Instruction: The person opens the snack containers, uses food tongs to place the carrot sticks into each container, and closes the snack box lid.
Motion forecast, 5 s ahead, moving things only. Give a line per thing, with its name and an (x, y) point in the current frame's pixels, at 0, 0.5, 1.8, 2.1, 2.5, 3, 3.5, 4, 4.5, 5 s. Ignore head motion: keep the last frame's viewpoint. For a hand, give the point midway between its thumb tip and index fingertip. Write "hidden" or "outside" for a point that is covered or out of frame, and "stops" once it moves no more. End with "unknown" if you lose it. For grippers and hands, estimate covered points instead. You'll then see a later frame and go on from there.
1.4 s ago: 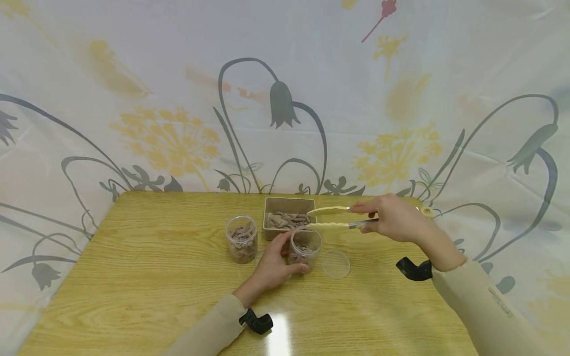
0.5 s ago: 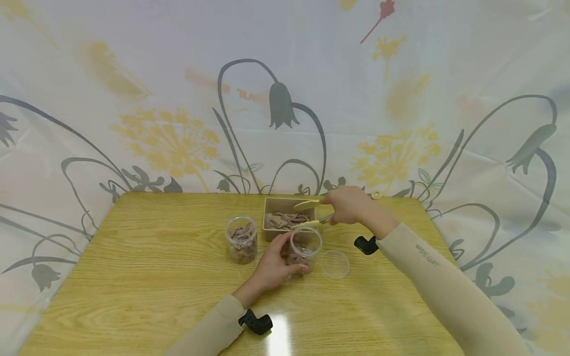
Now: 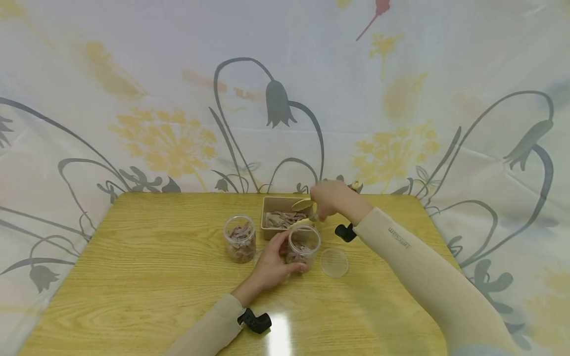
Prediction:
yellow-tipped metal food tongs: (315, 206) (312, 207) (320, 209) (321, 208) (324, 205) (333, 201) (351, 215) (353, 238) stops
bunch of purplish snack sticks: hidden hidden (283, 212) (284, 209) (286, 203) (290, 196) (302, 208) (301, 232) (299, 235) hidden
right hand: (322, 212) (320, 214) (319, 214) (320, 211) (321, 209) (330, 205) (347, 218) (349, 241) (346, 242) (350, 237)

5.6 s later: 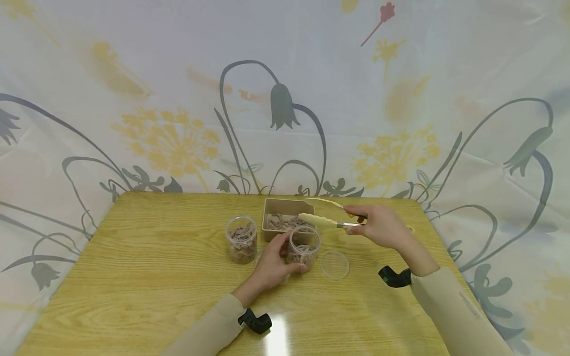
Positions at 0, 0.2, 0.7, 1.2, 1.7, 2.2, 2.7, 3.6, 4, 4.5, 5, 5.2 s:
yellow-tipped metal food tongs: (349, 218) (341, 214) (319, 210) (308, 211) (311, 213) (315, 210) (330, 201) (348, 227) (352, 236) (357, 238) (354, 215) (347, 206)
bunch of purplish snack sticks: hidden hidden hidden hidden (284, 223) (285, 215) (289, 200) (298, 226) (301, 235) hidden hidden hidden
right hand: (346, 219) (338, 216) (318, 214) (311, 216) (312, 219) (317, 214) (326, 205) (344, 231) (348, 239) (353, 240) (351, 217) (344, 210)

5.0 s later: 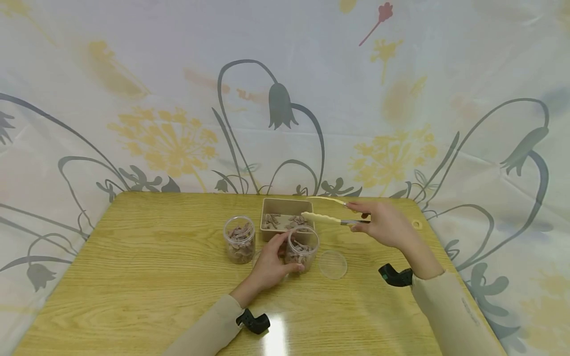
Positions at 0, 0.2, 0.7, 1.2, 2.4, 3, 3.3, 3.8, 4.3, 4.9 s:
yellow-tipped metal food tongs: (353, 215) (346, 206) (319, 194) (311, 197) (318, 208) (324, 203) (324, 201) (334, 196) (343, 211) (349, 235)
bunch of purplish snack sticks: hidden hidden hidden hidden (293, 219) (293, 210) (291, 205) (291, 197) (290, 208) (295, 230)
right hand: (349, 216) (343, 210) (317, 196) (308, 203) (321, 209) (324, 206) (326, 204) (331, 200) (341, 215) (345, 239)

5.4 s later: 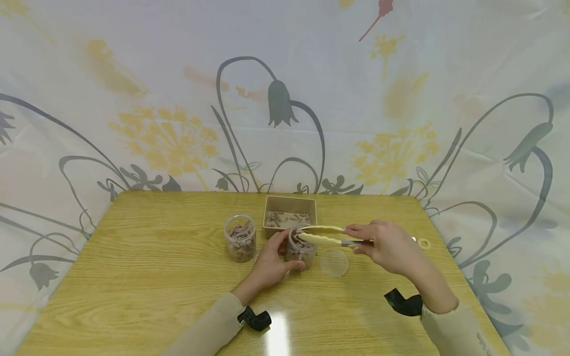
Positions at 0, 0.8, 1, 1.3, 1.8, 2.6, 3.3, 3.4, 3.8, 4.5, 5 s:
yellow-tipped metal food tongs: (354, 237) (354, 208) (347, 202) (326, 191) (311, 197) (309, 202) (309, 206) (310, 204) (320, 198) (352, 227) (351, 238)
bunch of purplish snack sticks: hidden hidden hidden hidden hidden hidden (277, 213) (278, 210) (281, 197) (301, 221) (299, 232)
right hand: (351, 240) (350, 212) (343, 206) (324, 193) (312, 196) (305, 206) (307, 212) (308, 210) (318, 201) (349, 230) (347, 241)

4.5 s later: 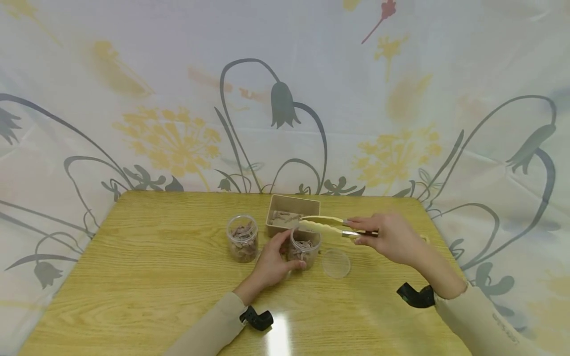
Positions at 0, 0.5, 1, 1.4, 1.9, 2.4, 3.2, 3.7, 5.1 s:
yellow-tipped metal food tongs: (354, 228) (353, 240) (355, 240) (366, 236) (376, 243) stops
bunch of purplish snack sticks: (303, 222) (301, 233) hidden hidden hidden hidden hidden hidden hidden
right hand: (351, 231) (349, 241) (352, 240) (363, 237) (374, 241) (371, 244) (374, 239) (387, 229) (332, 259)

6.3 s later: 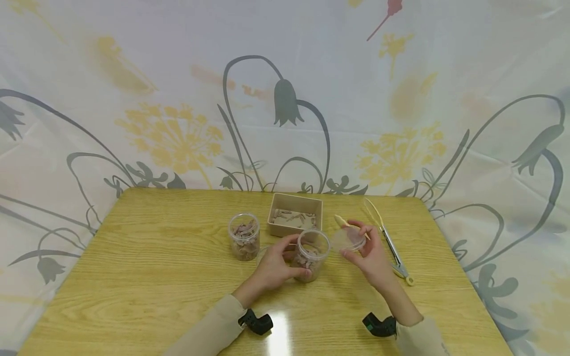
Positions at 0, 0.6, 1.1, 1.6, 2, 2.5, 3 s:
clear round plastic lid: (348, 240) (331, 245) (328, 245) (328, 248) stops
right hand: (351, 242) (337, 250) (333, 253) (327, 245) stops

